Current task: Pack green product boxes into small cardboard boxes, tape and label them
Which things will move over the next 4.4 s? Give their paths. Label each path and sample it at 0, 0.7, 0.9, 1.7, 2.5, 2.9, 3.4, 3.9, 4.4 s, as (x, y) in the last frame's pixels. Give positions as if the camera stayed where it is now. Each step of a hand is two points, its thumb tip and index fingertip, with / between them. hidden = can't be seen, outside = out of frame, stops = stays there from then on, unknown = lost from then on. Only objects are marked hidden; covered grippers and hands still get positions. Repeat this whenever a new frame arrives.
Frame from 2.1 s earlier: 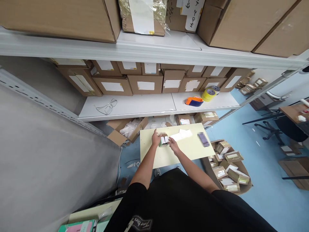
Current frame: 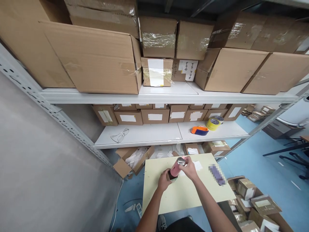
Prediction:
pink tumbler with silver lid: (177, 168) (182, 167) (185, 167) (210, 168) (208, 168) (198, 169) (179, 166) (177, 168) (176, 175)
left hand: (172, 182)/(171, 169) (180, 172)/(176, 159) (185, 168)/(181, 156) (213, 164)/(195, 146) (209, 161)/(191, 144) (200, 164)/(191, 150) (179, 166)/(171, 154) (177, 170)/(170, 160) (181, 178)/(176, 174)
right hand: (180, 166)/(182, 161) (183, 160)/(186, 157) (188, 160)/(189, 156) (212, 183)/(209, 157) (207, 181)/(208, 156) (197, 181)/(198, 159) (180, 179)/(179, 168) (178, 172)/(180, 177) (177, 172)/(179, 178)

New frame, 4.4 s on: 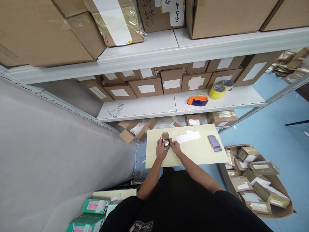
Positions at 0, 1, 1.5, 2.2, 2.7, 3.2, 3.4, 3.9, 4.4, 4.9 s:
green product box with white top: (166, 142) (165, 144) (166, 144) (166, 143) (154, 136) stops
orange and blue tape dispenser: (198, 101) (198, 101) (198, 101) (198, 101) (198, 101) (198, 101) (198, 101) (195, 100) (190, 111) (192, 143)
left hand: (170, 146)/(167, 143) (163, 147)/(164, 142) (165, 147)/(165, 142) (164, 145)/(161, 140) (149, 136)/(148, 131) (152, 127)/(152, 123) (166, 122)/(167, 120) (177, 131)/(177, 128) (171, 142)/(171, 137) (165, 154)/(164, 149)
right hand: (170, 141)/(172, 145) (168, 147)/(168, 141) (172, 151)/(172, 144) (165, 150)/(165, 140) (150, 141)/(152, 132) (179, 142)/(184, 135) (190, 138)/(195, 131) (199, 105)/(198, 98) (195, 117)/(193, 115) (197, 150)/(195, 148)

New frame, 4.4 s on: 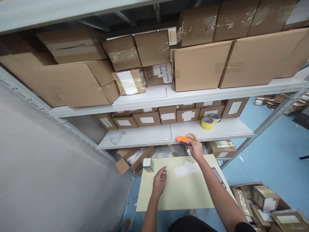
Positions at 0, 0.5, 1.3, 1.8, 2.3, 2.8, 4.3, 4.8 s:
orange and blue tape dispenser: (185, 140) (191, 176) (205, 186) (209, 190) stops
left hand: (165, 173)/(166, 168) (159, 189)/(159, 182) (176, 205)/(175, 198) outside/(160, 231) outside unknown
right hand: (190, 146)/(188, 144) (195, 185)/(194, 183) (204, 188)/(204, 184) (181, 194)/(178, 183) outside unknown

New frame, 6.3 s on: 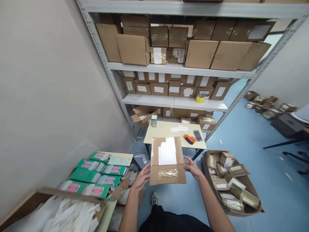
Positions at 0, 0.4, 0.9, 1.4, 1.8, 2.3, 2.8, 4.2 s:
small cardboard box with white label: (168, 160) (163, 144) (168, 135) (170, 128) (169, 126) (171, 128) (169, 127) (171, 131)
left hand: (152, 174)/(152, 163) (148, 152)/(148, 146) (156, 138)/(155, 135) (166, 126)/(163, 125) (171, 125)/(167, 125) (165, 118)/(162, 118) (163, 125)/(162, 121) (167, 127)/(165, 125)
right hand: (184, 166)/(183, 157) (176, 152)/(177, 145) (179, 141)/(179, 137) (177, 136)/(176, 132) (175, 133)/(174, 130) (179, 133)/(177, 132) (175, 130)/(177, 126) (176, 132)/(177, 131)

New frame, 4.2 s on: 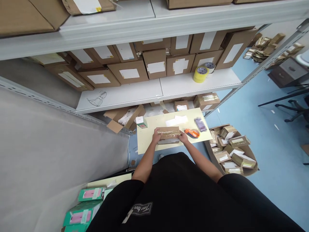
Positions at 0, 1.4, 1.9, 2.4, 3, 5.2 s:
orange and blue tape dispenser: (192, 133) (191, 133) (188, 130) (176, 136) stops
small cardboard box with white label: (168, 135) (171, 138) (171, 138) (170, 140) (172, 143) (169, 140)
left hand: (162, 133)/(159, 130) (164, 137)/(162, 134) (165, 136)/(162, 134) (164, 136)/(162, 132) (171, 134)/(173, 131) (159, 135)/(159, 137)
right hand: (176, 136)/(176, 132) (189, 138)/(189, 134) (188, 133)/(188, 130) (177, 139)/(177, 136) (176, 140)/(175, 136) (174, 136)/(178, 135)

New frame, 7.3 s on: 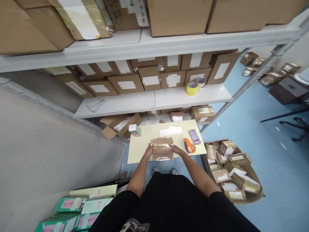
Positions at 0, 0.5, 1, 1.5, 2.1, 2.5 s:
small cardboard box with white label: (161, 150) (161, 141) (163, 145) (161, 141) (162, 146) (164, 144)
right hand: (168, 145)/(170, 146) (172, 143)/(174, 137) unknown

